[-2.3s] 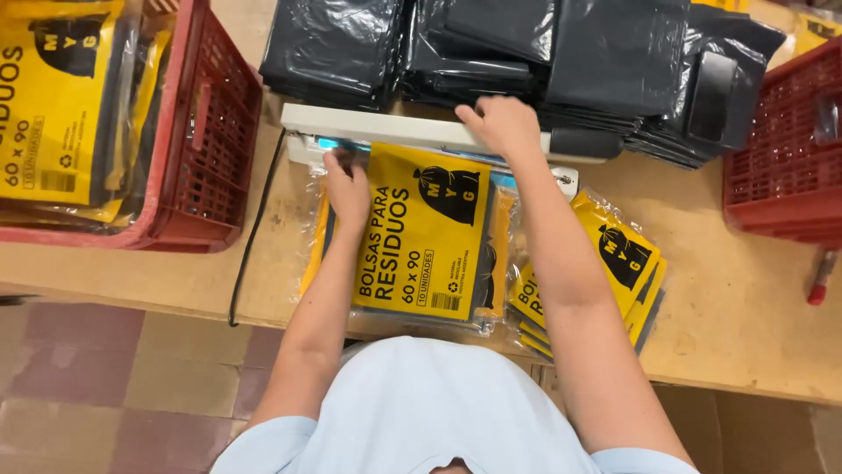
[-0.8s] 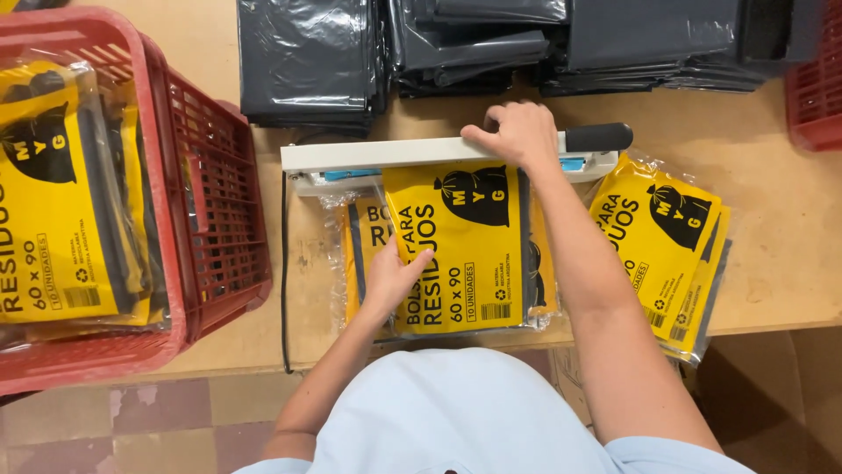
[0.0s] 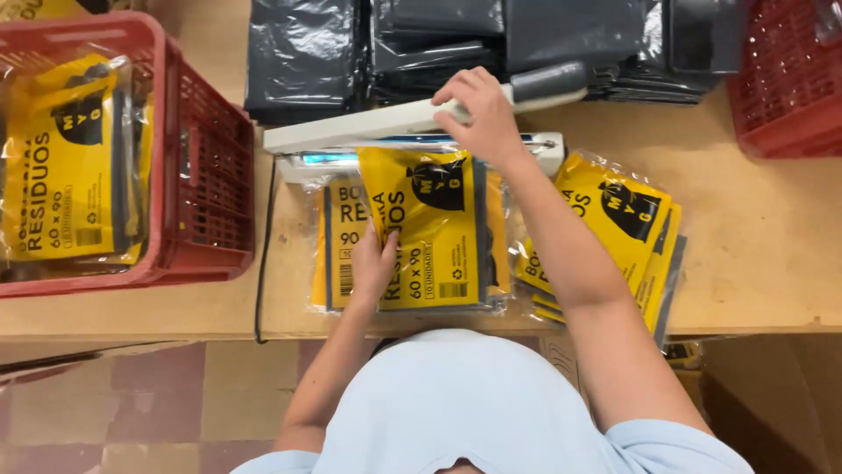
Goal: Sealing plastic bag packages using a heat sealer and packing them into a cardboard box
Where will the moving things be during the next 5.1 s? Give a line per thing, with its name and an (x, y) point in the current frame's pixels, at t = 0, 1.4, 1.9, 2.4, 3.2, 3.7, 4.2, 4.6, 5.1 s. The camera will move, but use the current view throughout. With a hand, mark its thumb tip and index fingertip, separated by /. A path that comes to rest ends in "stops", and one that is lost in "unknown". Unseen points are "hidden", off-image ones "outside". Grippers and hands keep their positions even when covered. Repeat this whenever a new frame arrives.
yellow 60x90 garbage bag package: (421, 226) (622, 218) (615, 218) (616, 221) (603, 225) stops
yellow 60x90 garbage bag package: (66, 165) (66, 165) (66, 165) (66, 165) (66, 165) (56, 159) (7, 123) (251, 167) (414, 250)
left hand: (395, 234)/(386, 219) (579, 223)/(572, 216) (572, 225)/(565, 221) (567, 228)/(558, 222) (230, 192)/(233, 188) (137, 159)/(133, 115) (8, 122)/(6, 115) (321, 251)/(326, 246) (361, 221)/(341, 201)
right hand: (432, 116)/(437, 107) (649, 20)/(706, 1) (650, 19)/outside (657, 22)/outside (483, 241)/(482, 244) (391, 250)/(392, 253) (361, 253)/(357, 251) (399, 223)/(338, 148) (461, 193)/(476, 187)

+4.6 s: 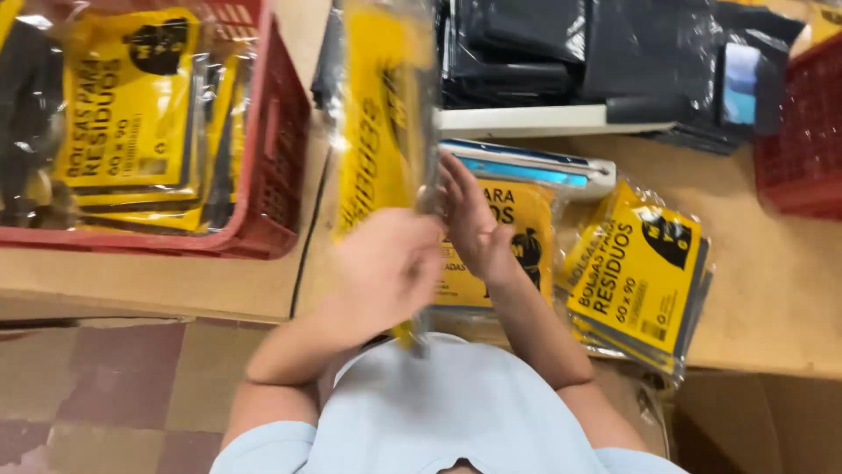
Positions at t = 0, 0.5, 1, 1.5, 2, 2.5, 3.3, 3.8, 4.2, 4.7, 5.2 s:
white heat sealer arm with dark handle: (520, 121) (520, 121) (520, 121) (520, 121) (520, 121) (488, 129) (471, 142) (475, 143) (481, 144) (492, 134) (505, 122)
yellow 60x90 garbage bag package: (385, 158) (467, 258) (466, 235) (471, 232) stops
yellow 60x90 garbage bag package: hidden hidden hidden hidden hidden (147, 94) (147, 94) (92, 113) (95, 109) (70, 80) (196, 173)
left hand: (433, 251)/(443, 248) (416, 223)/(402, 201) (408, 164)/(405, 170) (405, 152)/(409, 153) (403, 152)/(395, 151) (401, 153)/(391, 154) (424, 210)/(402, 201) (204, 114)/(167, 91) (176, 96)/(146, 104) outside (99, 48)/(112, 61)
right hand: (519, 234)/(444, 150) (515, 209)/(523, 205) (533, 172)/(534, 170) (533, 165)/(544, 155) (535, 157)/(551, 147) (494, 105)/(513, 121) (490, 121)/(509, 138) (494, 118)/(510, 138) (497, 120)/(514, 144) (512, 111)/(526, 125) (491, 214)/(522, 207)

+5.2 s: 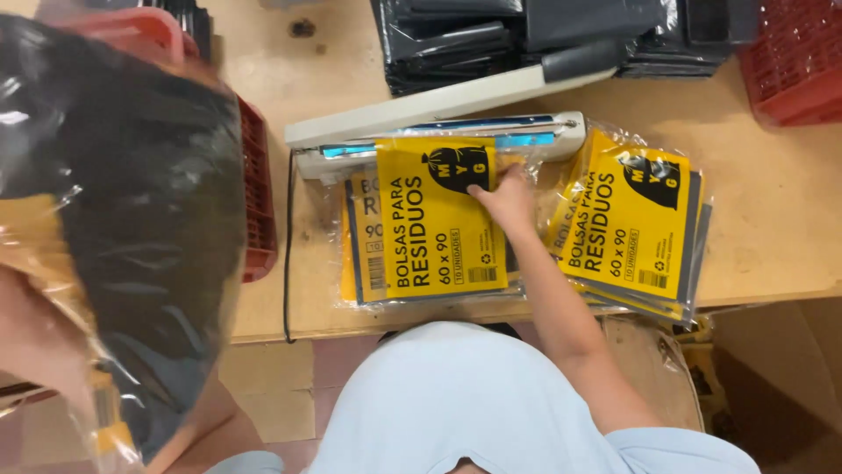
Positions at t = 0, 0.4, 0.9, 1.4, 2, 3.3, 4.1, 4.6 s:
white heat sealer arm with dark handle: (454, 97) (454, 97) (454, 97) (454, 97) (454, 97) (454, 97) (442, 119) (440, 131)
yellow 60x90 garbage bag package: (441, 215) (487, 222) (626, 226) (613, 218) stops
yellow 60x90 garbage bag package: (118, 224) (339, 220) (462, 226) (462, 231) (442, 234) (441, 220) stops
left hand: outside/(1, 136) (320, 235)/(328, 242) (469, 232)/(451, 218) (400, 187)/(400, 183) (367, 156)/(363, 153) (369, 166)/(368, 163) (369, 167)/(357, 163) (295, 202)/(282, 185)
right hand: (463, 195)/(496, 181) (520, 215)/(533, 190) (626, 211)/(651, 189) (507, 179)/(508, 170) (494, 174)/(492, 168) (506, 140)/(507, 137) (438, 96)/(462, 110) (434, 113)/(459, 123)

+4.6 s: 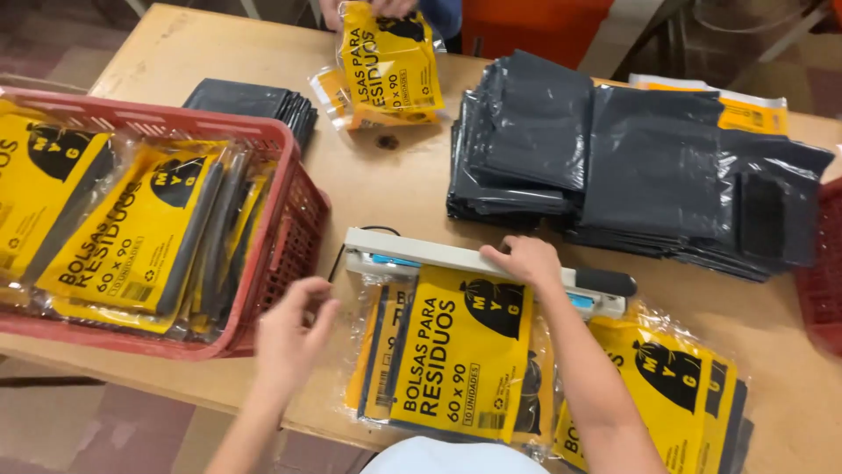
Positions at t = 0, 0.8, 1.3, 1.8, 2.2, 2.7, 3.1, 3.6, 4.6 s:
white heat sealer arm with dark handle: (484, 262) (485, 259) (480, 255) (491, 250) (506, 245) stops
yellow 60x90 garbage bag package: (463, 353) (463, 353) (463, 353) (463, 353) (464, 346) (464, 351) (470, 349) (628, 387) (659, 392)
yellow 60x90 garbage bag package: (132, 230) (128, 231) (113, 234) (164, 315) (221, 405) (338, 420) (372, 414) (453, 368) (463, 370)
left hand: (336, 306)/(330, 288) (216, 221)/(188, 201) (166, 213)/(169, 210) unknown
right hand: (483, 248)/(504, 259) (482, 245)/(506, 257) (482, 244)/(504, 254) (501, 269)/(516, 240) (502, 317)/(530, 310) (533, 289)/(539, 292) (539, 285)/(533, 282) (732, 382)/(735, 383) (507, 336)/(512, 326)

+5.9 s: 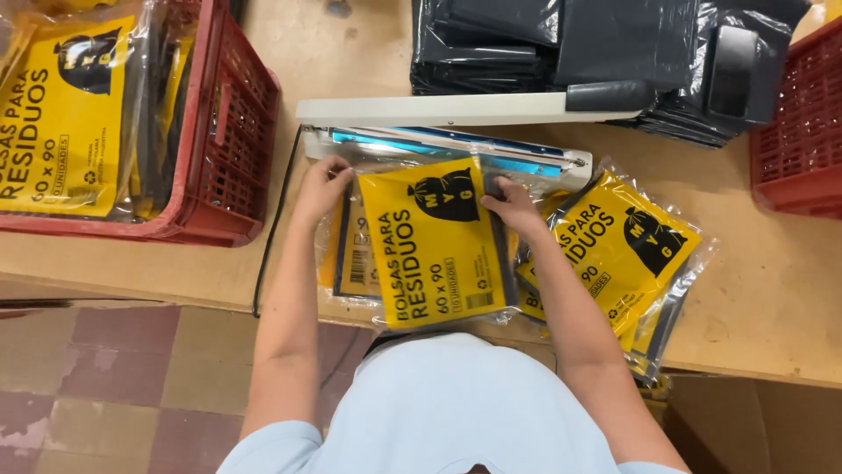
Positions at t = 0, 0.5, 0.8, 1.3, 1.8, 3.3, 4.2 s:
white heat sealer arm with dark handle: (471, 107) (471, 107) (471, 107) (471, 107) (471, 107) (451, 131) (457, 133)
yellow 60x90 garbage bag package: (434, 244) (434, 250) (438, 256) (432, 234) (438, 222) (433, 229) (433, 229)
yellow 60x90 garbage bag package: (66, 116) (66, 116) (66, 116) (66, 116) (66, 116) (44, 106) (36, 113)
left hand: (353, 176)/(355, 170) (339, 169)/(335, 161) (367, 211)/(361, 218) (368, 167)/(361, 164) (371, 153)/(373, 132) (142, 125)/(106, 99) (100, 101)/(91, 104)
right hand: (474, 202)/(487, 182) (479, 214)/(477, 195) (484, 178)/(483, 175) (505, 164)/(512, 166) (506, 149)/(506, 146) (448, 105)/(472, 123) (450, 109)/(472, 128)

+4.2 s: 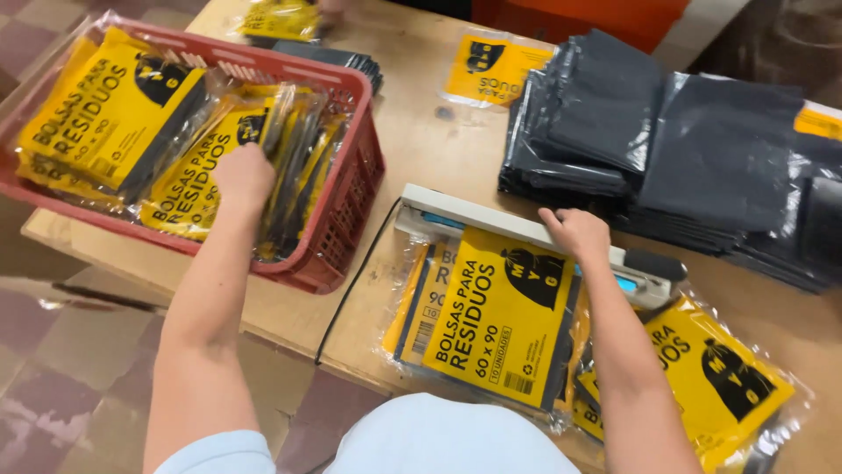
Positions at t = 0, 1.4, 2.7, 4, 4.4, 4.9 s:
white heat sealer arm with dark handle: (539, 232) (574, 207) (574, 207) (567, 204) (535, 221) (530, 225)
yellow 60x90 garbage bag package: (500, 316) (505, 305) (714, 387) stops
yellow 60x90 garbage bag package: (217, 165) (268, 199) (524, 339) (506, 299) stops
left hand: (259, 162)/(251, 162) (255, 200)/(234, 196) (477, 319)/(469, 314) (459, 223)/(461, 232) (454, 225)/(456, 232) (472, 266)/(457, 272)
right hand: (538, 211)/(554, 230) (558, 293)/(572, 287) (552, 331)/(574, 314) (567, 199)/(580, 203) (552, 200)/(566, 219) (544, 207)/(561, 226)

